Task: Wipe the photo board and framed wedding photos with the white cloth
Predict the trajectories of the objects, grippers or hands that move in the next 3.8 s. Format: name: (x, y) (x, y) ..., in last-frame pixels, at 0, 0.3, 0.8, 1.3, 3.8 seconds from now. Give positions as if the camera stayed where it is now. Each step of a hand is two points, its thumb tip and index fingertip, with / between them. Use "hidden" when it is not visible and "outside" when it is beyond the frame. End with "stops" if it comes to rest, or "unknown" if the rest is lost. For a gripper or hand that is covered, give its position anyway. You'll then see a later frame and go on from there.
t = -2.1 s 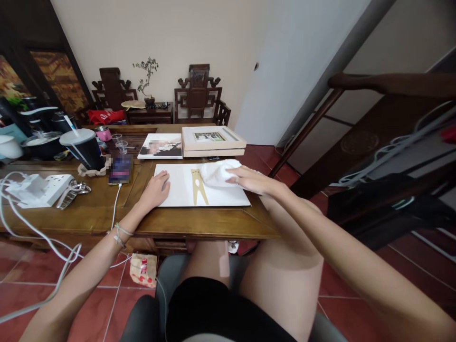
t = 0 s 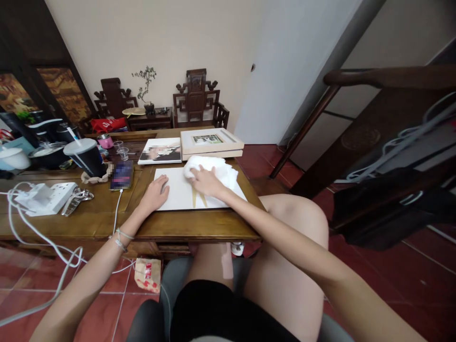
white cloth: (210, 175) (209, 201) (198, 172) (196, 189) (213, 165)
right hand: (192, 181)/(186, 178) (201, 217)/(196, 219) (179, 189)/(174, 181) (186, 194)/(184, 196) (215, 165)/(211, 168)

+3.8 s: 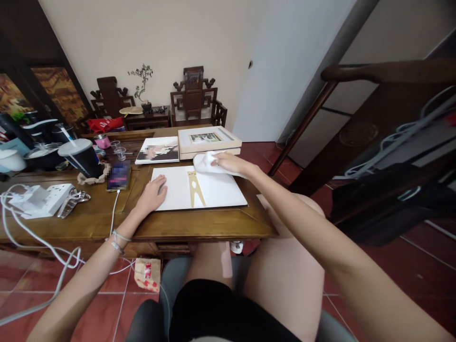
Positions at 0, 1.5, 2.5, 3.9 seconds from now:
white cloth: (211, 163) (218, 198) (197, 193) (175, 195)
left hand: (166, 187)/(170, 181) (167, 187)/(171, 181) (166, 186)/(171, 182) (152, 171)/(160, 170)
right hand: (213, 164)/(209, 167) (219, 209)/(224, 216) (193, 194)/(194, 202) (171, 210)/(170, 212)

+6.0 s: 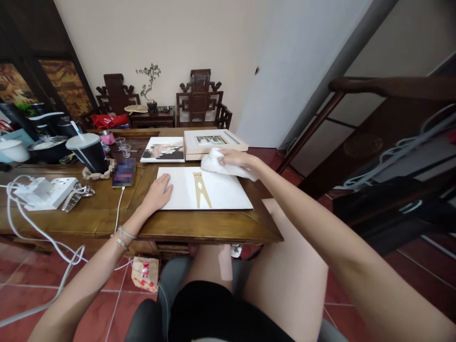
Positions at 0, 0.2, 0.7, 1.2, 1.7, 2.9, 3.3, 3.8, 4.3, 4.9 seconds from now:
white cloth: (221, 163) (230, 176) (226, 173) (228, 178) (218, 166) (229, 183) (232, 187) (216, 185) (207, 171) (203, 190)
right hand: (221, 163)/(213, 163) (237, 192)/(226, 192) (227, 181)/(223, 182) (229, 192)/(223, 191) (222, 169)/(214, 169) (234, 201)/(221, 201) (237, 190)/(222, 191) (212, 203)/(198, 200) (198, 181)/(188, 179) (200, 199)/(190, 201)

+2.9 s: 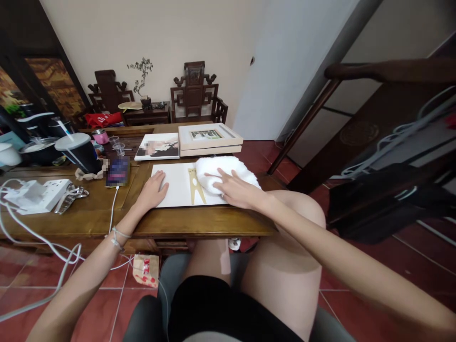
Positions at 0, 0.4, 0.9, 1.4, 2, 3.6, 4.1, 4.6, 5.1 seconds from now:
white cloth: (224, 178) (226, 182) (210, 181) (201, 167) (196, 187) (197, 187) hidden hidden (222, 178)
left hand: (167, 184)/(166, 175) (167, 184)/(167, 176) (168, 184)/(168, 175) (164, 182)/(167, 175) (163, 183)/(167, 175) (161, 176)/(165, 172) (164, 183)/(168, 175) stops
right hand: (229, 196)/(216, 196) (230, 185)/(216, 187) (207, 199)/(193, 197) (192, 178)/(182, 176) (193, 196)/(184, 198) (194, 196)/(186, 196) unknown

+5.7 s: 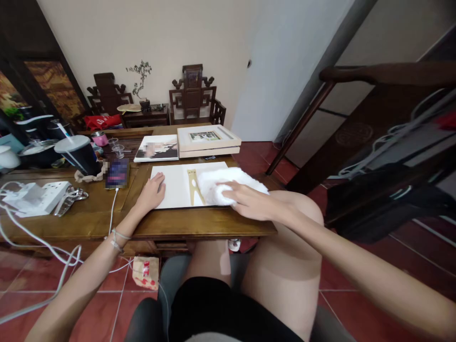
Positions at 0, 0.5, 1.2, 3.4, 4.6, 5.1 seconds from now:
white cloth: (226, 188) (212, 166) (208, 192) (175, 185) (216, 163) (228, 192)
left hand: (164, 184)/(169, 180) (163, 184)/(168, 178) (164, 184)/(168, 177) (145, 168)/(154, 163) (163, 184)/(167, 178) (163, 184)/(167, 178)
right hand: (235, 206)/(223, 206) (211, 171)/(203, 172) (214, 193)/(204, 199) (169, 203)/(157, 199) (216, 168)/(210, 169) (237, 204)/(232, 209)

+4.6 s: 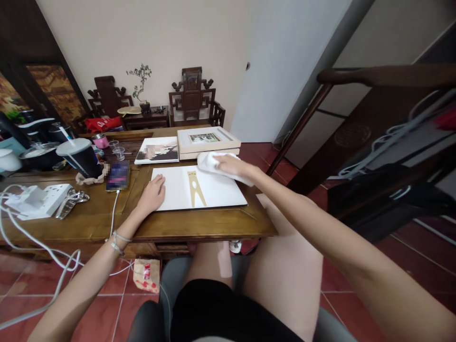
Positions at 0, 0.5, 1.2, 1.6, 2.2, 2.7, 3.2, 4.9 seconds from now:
white cloth: (216, 164) (229, 193) (224, 180) (225, 186) (211, 190) (199, 173) (200, 201) hidden
right hand: (216, 170)/(210, 171) (238, 206)/(232, 210) (229, 198)/(222, 200) (236, 188)/(226, 193) (209, 210)/(195, 209) (195, 181)/(187, 182) (200, 219)/(190, 221) unknown

